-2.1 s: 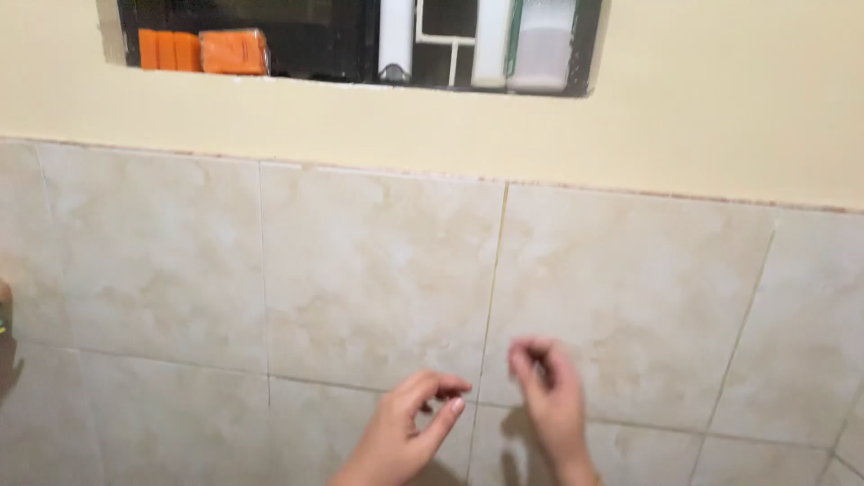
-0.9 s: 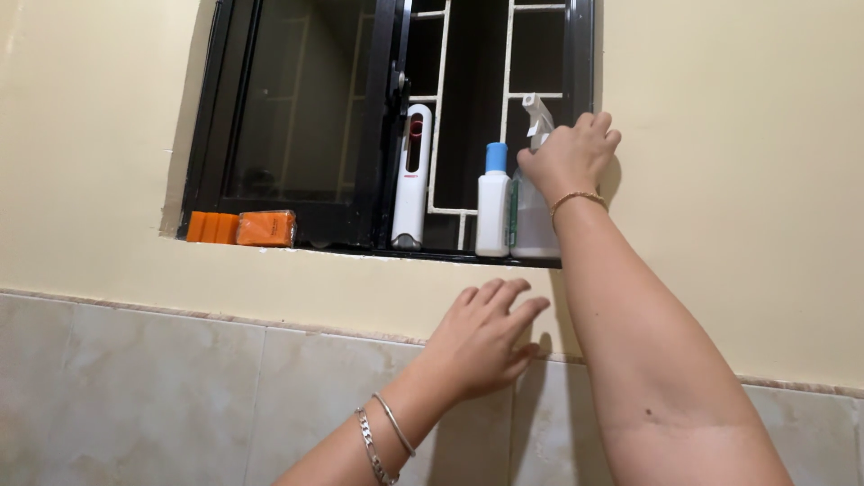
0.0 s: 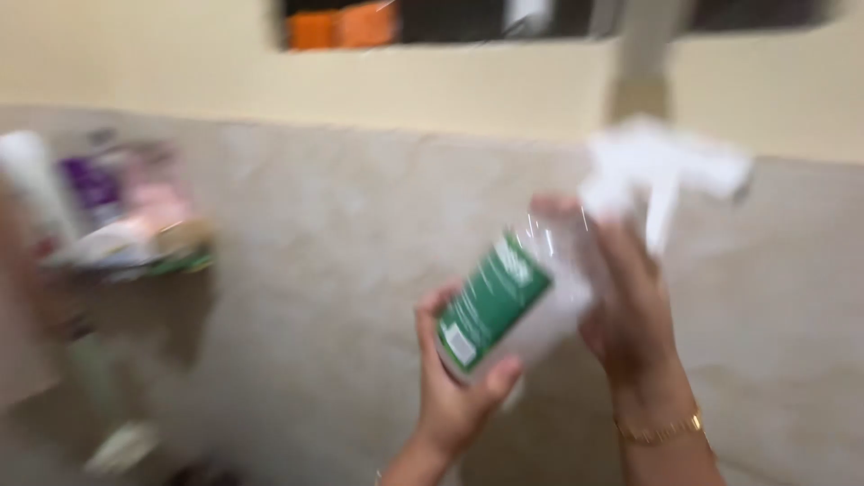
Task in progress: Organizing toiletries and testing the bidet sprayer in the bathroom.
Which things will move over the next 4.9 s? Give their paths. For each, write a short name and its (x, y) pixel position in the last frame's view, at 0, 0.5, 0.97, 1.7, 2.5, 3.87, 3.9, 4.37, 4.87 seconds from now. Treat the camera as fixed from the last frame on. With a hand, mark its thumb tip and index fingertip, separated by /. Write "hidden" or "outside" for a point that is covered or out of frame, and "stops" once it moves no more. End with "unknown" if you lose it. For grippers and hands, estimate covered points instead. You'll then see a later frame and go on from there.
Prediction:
translucent spray bottle with green label: (513, 300) outside outside outside outside hidden hidden hidden outside
white trigger spray head with tube: (661, 165) outside outside outside outside hidden hidden hidden outside
small white bottle with blue cap: (514, 49) (514, 49) (514, 49) (514, 49) (514, 49) outside outside outside outside
left hand: (514, 365)/(458, 289) outside outside outside outside unknown
right hand: (606, 220)/(586, 181) outside outside outside outside outside outside outside outside

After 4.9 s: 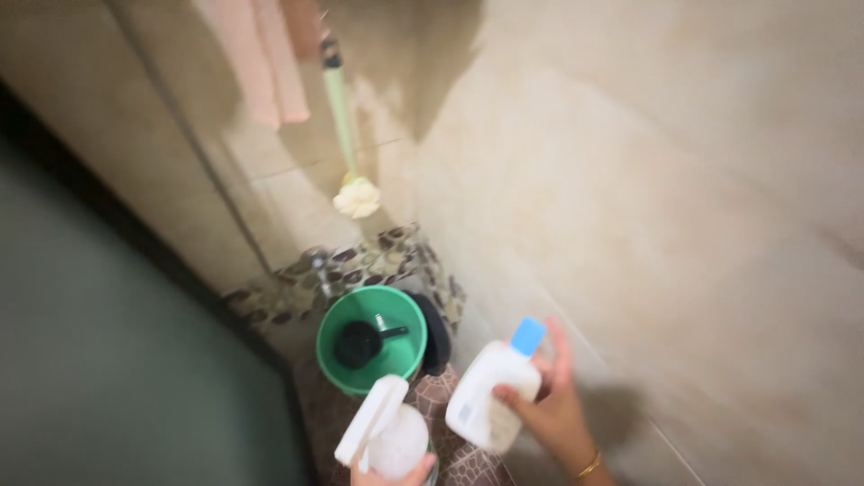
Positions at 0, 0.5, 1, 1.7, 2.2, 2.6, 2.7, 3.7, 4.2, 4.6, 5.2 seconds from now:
translucent spray bottle with green label: (401, 446) (568, 408) outside outside outside outside outside outside outside (437, 355) outside
white trigger spray head with tube: (371, 418) (548, 353) outside outside outside outside outside outside (381, 350) (470, 236) (364, 297)
small white bottle with blue cap: (495, 392) outside hidden hidden hidden hidden hidden hidden hidden hidden hidden
left hand: (430, 459)/(394, 408) (607, 403)/(584, 330) outside outside outside outside outside outside outside/(377, 417) (276, 455)/(282, 437) (203, 445)/(249, 414)
right hand: (497, 394)/(534, 331) outside unknown

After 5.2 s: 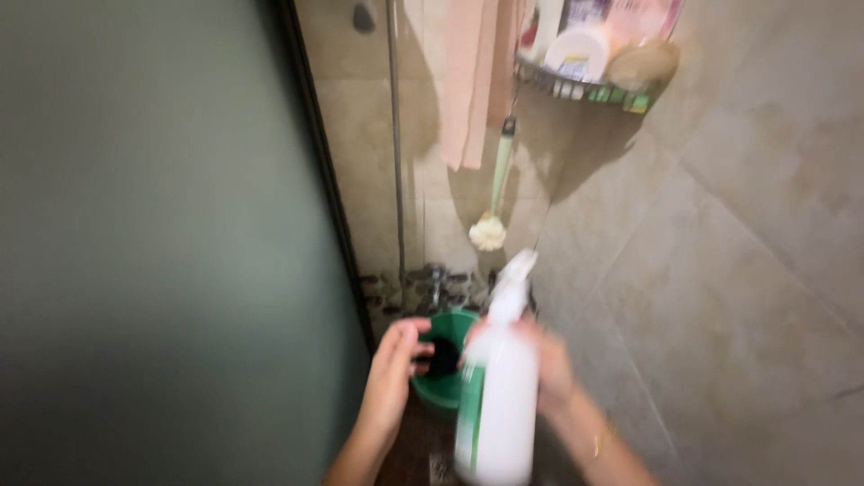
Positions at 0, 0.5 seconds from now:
translucent spray bottle with green label: (497, 402) (473, 313)
white trigger spray head with tube: (513, 281) (487, 218)
left hand: (408, 322)/(427, 320) (493, 366)/(448, 296)
right hand: (540, 288)/(511, 282) (490, 246)/(471, 240)

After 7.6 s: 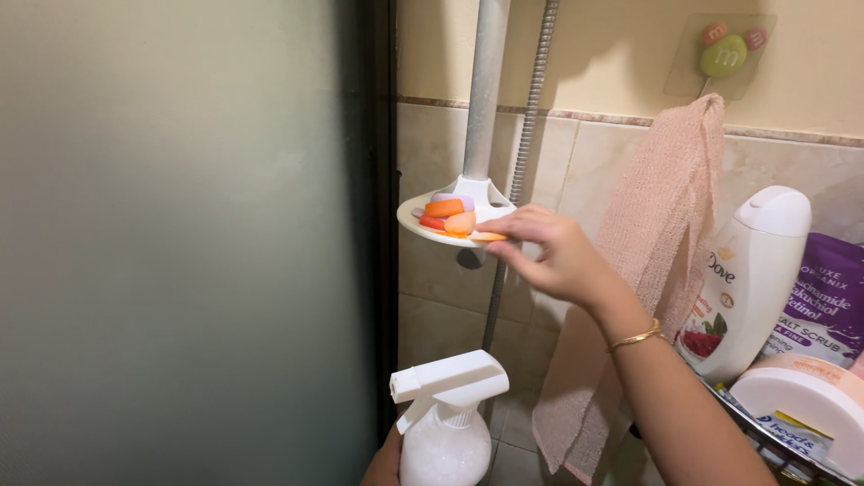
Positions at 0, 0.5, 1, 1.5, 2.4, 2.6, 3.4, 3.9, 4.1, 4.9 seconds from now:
translucent spray bottle with green label: hidden (455, 455) (446, 473) outside outside outside outside outside outside outside
white trigger spray head with tube: hidden (464, 385) (454, 394) (491, 391) outside outside outside outside outside outside
pale orange soap sliver: (489, 236) (511, 192) (431, 217) (425, 198) hidden hidden hidden hidden hidden hidden
right hand: (494, 247)/(485, 233) (521, 195)/(505, 179) (451, 218)/(437, 202) outside/(500, 435) outside outside outside outside outside outside

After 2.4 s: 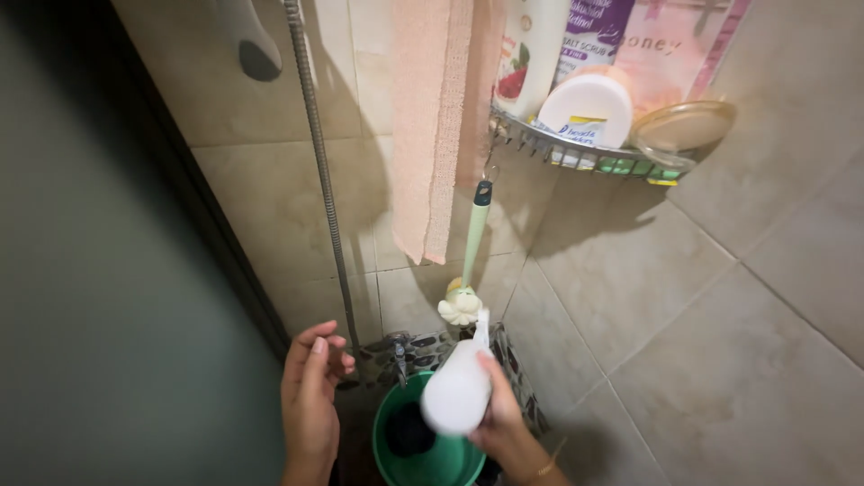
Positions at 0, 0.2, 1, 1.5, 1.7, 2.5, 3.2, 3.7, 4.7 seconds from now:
translucent spray bottle with green label: (458, 389) (477, 405) outside outside outside outside outside outside hidden
white trigger spray head with tube: (482, 327) (510, 320) outside outside outside outside outside outside hidden
left hand: (317, 344)/(332, 328) (340, 371)/(354, 353) outside outside outside outside outside outside unknown
right hand: (466, 372)/(462, 355) (469, 405)/(494, 359) outside outside outside outside outside unknown

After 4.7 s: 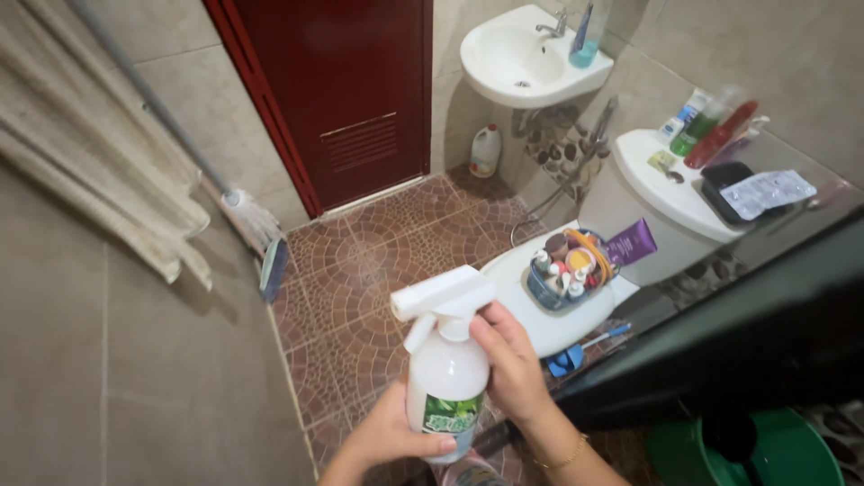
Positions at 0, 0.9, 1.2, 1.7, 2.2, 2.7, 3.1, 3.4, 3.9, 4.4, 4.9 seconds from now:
translucent spray bottle with green label: (447, 392) (511, 139) (485, 138) (500, 124) (513, 112) (550, 121) (526, 102) (527, 95) (557, 106) (592, 113) (657, 106)
white trigger spray head with tube: (444, 298) (530, 85) (510, 88) (520, 82) (534, 56) outside (505, 98) (517, 92) (557, 82) (592, 91) (615, 102)
left hand: (450, 442)/(452, 358) (498, 161)/(517, 131) (488, 96)/(508, 85) (512, 94)/(530, 86) (534, 71)/(548, 71) outside (514, 99)/(530, 111) (520, 95)/(536, 105) (559, 85)/(567, 96) (595, 94)/(603, 109) (620, 106)/(617, 120)
right hand: (477, 327)/(458, 298) (494, 143)/(533, 114) (472, 137)/(506, 123) (476, 122)/(521, 116) (489, 113)/(536, 104) (524, 122)/(570, 115) (501, 87)/(549, 63) (508, 79)/(555, 67) (653, 156)/(667, 167) (673, 119)/(694, 120) (633, 100)/(672, 107)

